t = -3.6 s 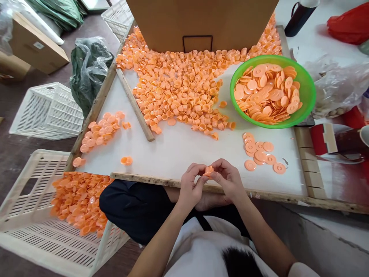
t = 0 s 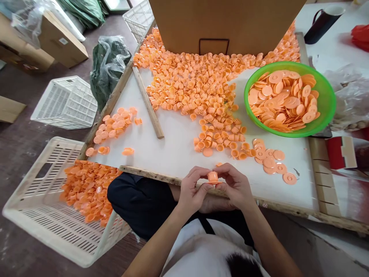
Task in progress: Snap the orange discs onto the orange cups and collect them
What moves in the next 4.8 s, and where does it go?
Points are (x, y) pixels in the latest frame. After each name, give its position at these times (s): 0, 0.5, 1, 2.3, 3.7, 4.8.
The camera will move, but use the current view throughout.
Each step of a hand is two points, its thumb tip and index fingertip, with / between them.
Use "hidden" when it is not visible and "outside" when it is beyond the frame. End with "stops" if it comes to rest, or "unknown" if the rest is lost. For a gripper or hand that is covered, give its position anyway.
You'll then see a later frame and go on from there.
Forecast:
orange plastic cup: (213, 176) (213, 177) (206, 172) hidden hidden hidden
orange plastic disc: (214, 182) (213, 180) (208, 177) hidden hidden hidden
orange plastic disc: hidden hidden hidden (252, 158) (219, 164) (217, 170)
left hand: (212, 183)/(213, 176) (212, 184)/(213, 176) (206, 177)/(208, 174) (220, 162)/(219, 155) (216, 170)/(216, 162) (213, 174)/(210, 161)
right hand: (215, 185)/(215, 173) (215, 183)/(214, 174) (207, 181)/(207, 169) (248, 160)/(249, 159) (224, 171)/(221, 165) (218, 175)/(219, 167)

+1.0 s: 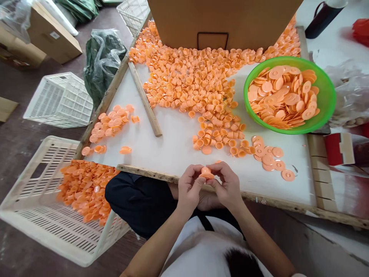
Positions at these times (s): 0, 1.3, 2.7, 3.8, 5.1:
orange plastic cup: (219, 162) (219, 163) (214, 164) (214, 164) (167, 150)
orange plastic disc: hidden (251, 156) (218, 162) (216, 169) (169, 151)
left hand: (205, 176)/(207, 173) (219, 160)/(218, 153) (215, 168)/(214, 161) (212, 172)/(209, 159) (169, 154)/(165, 149)
right hand: (205, 180)/(206, 167) (247, 157)/(248, 156) (223, 169)/(220, 163) (217, 173)/(218, 165) (254, 159)/(256, 155)

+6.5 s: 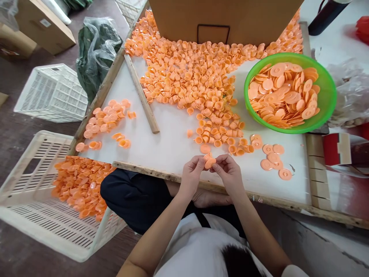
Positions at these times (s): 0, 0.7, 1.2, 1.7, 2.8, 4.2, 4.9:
orange plastic cup: (207, 158) (211, 179) (212, 178) (210, 176) (104, 149) stops
orange plastic disc: (210, 163) (214, 186) (212, 184) (211, 181) (105, 146) stops
orange plastic cup: hidden hidden hidden (198, 142) (199, 143) (215, 170) (211, 170)
orange plastic disc: (266, 165) (266, 165) (266, 165) (266, 165) (263, 166) (218, 176) (215, 173)
left hand: (205, 159)/(210, 163) (215, 187)/(214, 180) (212, 186)/(211, 175) (210, 183)/(208, 179) (200, 145)/(199, 145) (216, 177)/(216, 174) (213, 173)/(212, 171)
right hand: (213, 165)/(216, 162) (218, 184)/(217, 170) (216, 184)/(216, 173) (212, 181)/(214, 169) (257, 164)/(264, 165) (219, 178)/(220, 165) (211, 176)/(212, 164)

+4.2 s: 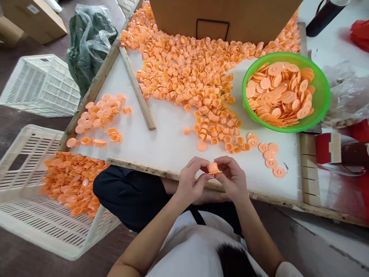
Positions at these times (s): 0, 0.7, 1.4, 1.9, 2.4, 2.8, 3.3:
orange plastic cup: (212, 167) (208, 167) (94, 158) stops
orange plastic disc: (214, 172) (211, 170) (100, 156) stops
orange plastic cup: hidden hidden hidden (196, 142) (209, 162) (209, 163) (210, 171)
orange plastic disc: (271, 162) (271, 162) (270, 156) (233, 162) (212, 165) (208, 169) (209, 180)
left hand: (213, 174)/(213, 171) (209, 171)/(208, 168) (163, 144)/(158, 135) (196, 144)/(195, 140) (209, 163)/(210, 159) (207, 170)/(208, 160) (208, 177)/(210, 168)
right hand: (216, 175)/(216, 163) (207, 173)/(209, 161) (266, 156)/(272, 151) (235, 160)/(238, 159) (214, 162)/(212, 154) (210, 168)/(211, 158) (213, 174)/(212, 167)

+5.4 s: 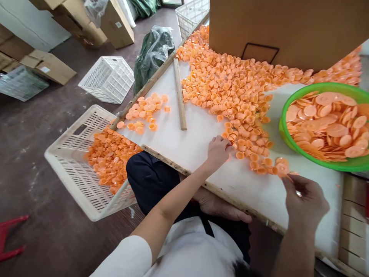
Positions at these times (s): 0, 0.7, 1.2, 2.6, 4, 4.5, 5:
orange plastic cup: (228, 146) (224, 143) (239, 164) (236, 173) (160, 132) (145, 130) (145, 130)
orange plastic disc: hidden (260, 172) (243, 169) (238, 178) (161, 132) (148, 131) (148, 131)
orange plastic cup: hidden hidden hidden hidden (240, 153) (227, 155) (224, 155)
orange plastic disc: hidden hidden (294, 174) (294, 174) hidden (306, 182) (252, 169)
left hand: (231, 147)/(230, 147) (227, 145)/(226, 145) (237, 165)/(234, 169) (239, 183)/(235, 178) (174, 136)/(165, 128) (228, 161)/(229, 153) (225, 159)/(230, 152)

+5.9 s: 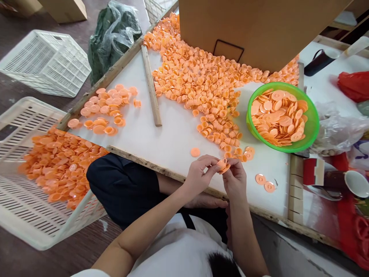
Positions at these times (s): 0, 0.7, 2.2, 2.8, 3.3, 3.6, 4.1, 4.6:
orange plastic cup: (221, 165) (219, 168) (120, 127) hidden hidden hidden hidden hidden
orange plastic disc: (225, 168) (222, 173) (124, 127) hidden hidden hidden hidden hidden
orange plastic cup: hidden hidden (227, 156) (226, 155) (226, 155) (222, 160) (221, 169) (220, 170)
orange plastic disc: (260, 178) (260, 178) (262, 179) (249, 168) (244, 167) (230, 169) (224, 173) (221, 175)
left hand: (221, 166)/(222, 170) (223, 180)/(221, 168) (172, 141)/(170, 135) (224, 156)/(224, 158) (227, 157)/(227, 158) (223, 160)/(222, 164) (218, 169)/(221, 173) (219, 177)/(220, 168)
right hand: (224, 167)/(227, 166) (224, 173)/(225, 167) (259, 178)/(260, 177) (251, 170)/(251, 168) (246, 169)/(246, 169) (231, 170)/(232, 169) (223, 172)/(222, 163) (223, 176)/(223, 164)

